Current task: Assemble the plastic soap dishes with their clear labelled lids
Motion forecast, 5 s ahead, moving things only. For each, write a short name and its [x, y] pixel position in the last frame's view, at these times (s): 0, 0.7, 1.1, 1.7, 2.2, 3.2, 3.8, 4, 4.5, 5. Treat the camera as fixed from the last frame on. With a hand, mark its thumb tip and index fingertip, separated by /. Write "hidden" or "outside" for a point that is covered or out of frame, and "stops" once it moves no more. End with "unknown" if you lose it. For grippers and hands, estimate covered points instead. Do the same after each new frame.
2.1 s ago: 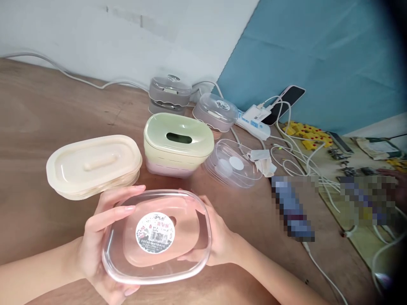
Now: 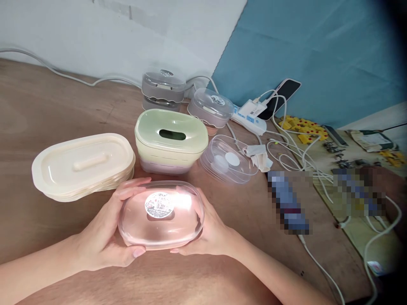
pink slotted soap dish: [162, 220] [161, 221] [162, 222] [162, 223] [162, 222] [163, 204] [168, 206] [169, 210] [170, 211] [264, 101]
clear labelled lid: [162, 213] [160, 214] [162, 216] [162, 216] [162, 214] [163, 201] [168, 203] [169, 206] [171, 208] [289, 79]
left hand: [145, 243]/[147, 189] [143, 245]/[147, 190] [147, 248]/[150, 194] [147, 246]/[150, 191] [146, 243]/[150, 190] [150, 224]/[152, 186] [150, 227]/[151, 179] [150, 229]/[153, 181] [150, 229]/[152, 182] [141, 210]/[148, 187]
right hand: [170, 256]/[177, 189] [171, 255]/[173, 194] [171, 253]/[176, 191] [172, 261]/[177, 192] [172, 258]/[176, 191] [177, 243]/[191, 175] [186, 234]/[186, 195] [187, 239]/[189, 200] [185, 235]/[190, 199] [262, 142]/[297, 98]

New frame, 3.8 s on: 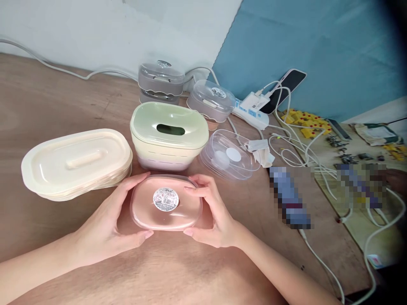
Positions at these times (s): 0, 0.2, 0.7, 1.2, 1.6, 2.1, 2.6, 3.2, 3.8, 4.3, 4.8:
pink slotted soap dish: [167, 204] [168, 207] [170, 209] [271, 88] [219, 88] stops
clear labelled lid: [167, 202] [168, 205] [170, 206] [293, 71] [223, 78] stops
green slotted soap dish: [170, 130] [170, 130] [170, 130] [170, 130] [170, 130] [170, 130] [170, 129] [199, 121] [210, 173] [175, 216] [176, 215]
cream oval base tray: [76, 160] [76, 160] [76, 160] [76, 160] [76, 160] [76, 160] [76, 160] [79, 162] [92, 190] [129, 218] hidden
cream oval base tray: hidden hidden hidden hidden hidden hidden hidden hidden [79, 197] [77, 208] [77, 208]
left hand: [149, 225]/[148, 176] [149, 227]/[150, 179] [149, 227]/[150, 180] [139, 209]/[146, 184] [141, 214]/[151, 197] [140, 215]/[153, 204] [143, 217]/[157, 205] [131, 206]/[141, 180] [109, 220]/[150, 204] [164, 282]/[181, 275] [167, 286]/[176, 280]
right hand: [185, 233]/[185, 193] [187, 237]/[188, 198] [185, 232]/[190, 197] [267, 136]/[307, 86] [224, 107]/[242, 76] [236, 118]/[278, 58] [181, 162]/[192, 79] [205, 179]/[271, 97] [215, 222]/[282, 163] [181, 252]/[200, 204] [177, 244]/[188, 208]

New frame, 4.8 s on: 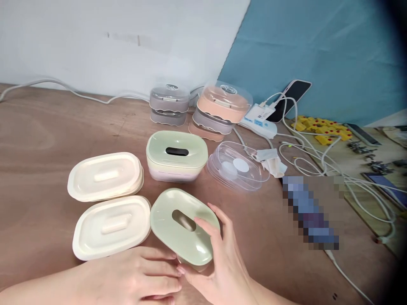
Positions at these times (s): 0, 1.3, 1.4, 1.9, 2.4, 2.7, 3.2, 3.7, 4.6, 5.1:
green slotted soap dish: [185, 226] [188, 218] [192, 211] [184, 214] [191, 220] [191, 220] [191, 220] [191, 220] [191, 220] [190, 247]
clear labelled lid: [240, 164] [240, 164] [240, 164] [240, 164] [240, 164] [240, 164] [240, 164] [240, 164] [240, 164] [232, 169]
white paper tissue: [272, 162] [272, 162] [272, 162] [272, 162] [272, 162] [275, 162] [246, 232] outside [321, 200] [357, 248]
left hand: [178, 298]/[186, 294] [159, 238]/[167, 208] [158, 236]/[169, 211] [151, 235]/[167, 233] [153, 249]/[166, 249] [170, 302]/outside [206, 293]/[208, 255] [206, 284]/[192, 278] [163, 249]/[187, 225] [181, 265]/[177, 250]
right hand: [187, 256]/[196, 219] [195, 251]/[206, 205] [197, 242]/[208, 203] [204, 237]/[208, 202] [253, 204]/[263, 182] [276, 168]/[286, 160] [282, 217]/[253, 216] outside/[184, 267] [353, 167]/[346, 153] [248, 188]/[247, 185]

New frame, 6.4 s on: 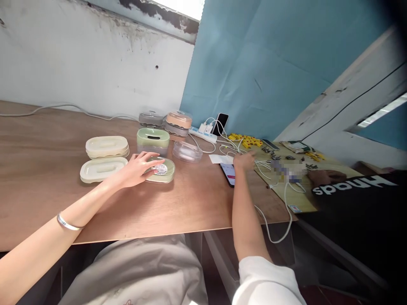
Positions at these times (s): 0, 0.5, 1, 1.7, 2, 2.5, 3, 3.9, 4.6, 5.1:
white paper tissue: [221, 158] [218, 150] [199, 146] [208, 148] [205, 152] [209, 154] stops
left hand: [156, 169]/[164, 162] [157, 182]/[162, 159] [158, 183]/[160, 158] [157, 183]/[158, 158] [159, 181]/[156, 158] [162, 180]/[160, 158] [142, 152]/[145, 144] [158, 184]/[163, 162] [159, 186]/[165, 165] [161, 177]/[162, 162]
right hand: [238, 149]/[245, 148] [229, 135]/[232, 133] [200, 147]/[202, 144] [215, 138]/[218, 136] [206, 147]/[209, 144] [166, 172]/[165, 164] [171, 168]/[170, 163] [174, 164]/[178, 164] [176, 164]/[175, 162] [176, 164]/[171, 160]

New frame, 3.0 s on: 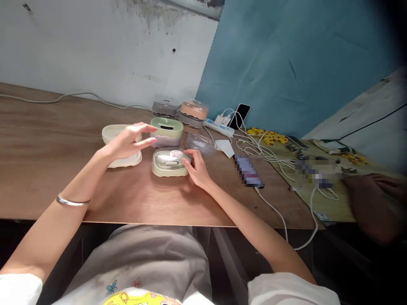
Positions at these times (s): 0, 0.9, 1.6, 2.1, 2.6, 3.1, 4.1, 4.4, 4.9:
left hand: [156, 141]/[159, 133] [170, 174]/[176, 152] [171, 177]/[178, 156] [173, 168]/[175, 153] [171, 178]/[177, 155] stops

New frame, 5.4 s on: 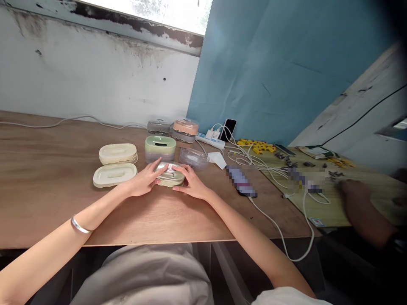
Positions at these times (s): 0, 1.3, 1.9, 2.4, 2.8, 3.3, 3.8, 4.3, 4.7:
green slotted soap dish: [169, 176] [177, 184] [204, 183] [213, 181] stops
cream oval base tray: [114, 175] [114, 175] [114, 175] [114, 175] [114, 175] [114, 175] [119, 172] [121, 185] [122, 192]
clear labelled lid: [169, 172] [177, 179] [205, 178] [214, 177] stops
green slotted soap dish: [160, 145] [160, 145] [160, 145] [163, 144] [162, 138] [114, 170] [121, 167] [124, 180] [125, 185]
left hand: [158, 179]/[170, 164] [166, 198]/[170, 164] [159, 174]/[161, 155] [164, 148]/[162, 143] [160, 143]/[160, 139] [107, 179]/[114, 178] [119, 177]/[125, 176] [120, 187]/[124, 189] [118, 191]/[123, 191]
right hand: [173, 189]/[172, 167] [175, 190]/[174, 179] [201, 167]/[200, 174] [201, 164]/[201, 156] [203, 165]/[201, 158] [201, 166]/[199, 157] [201, 166]/[198, 158] stops

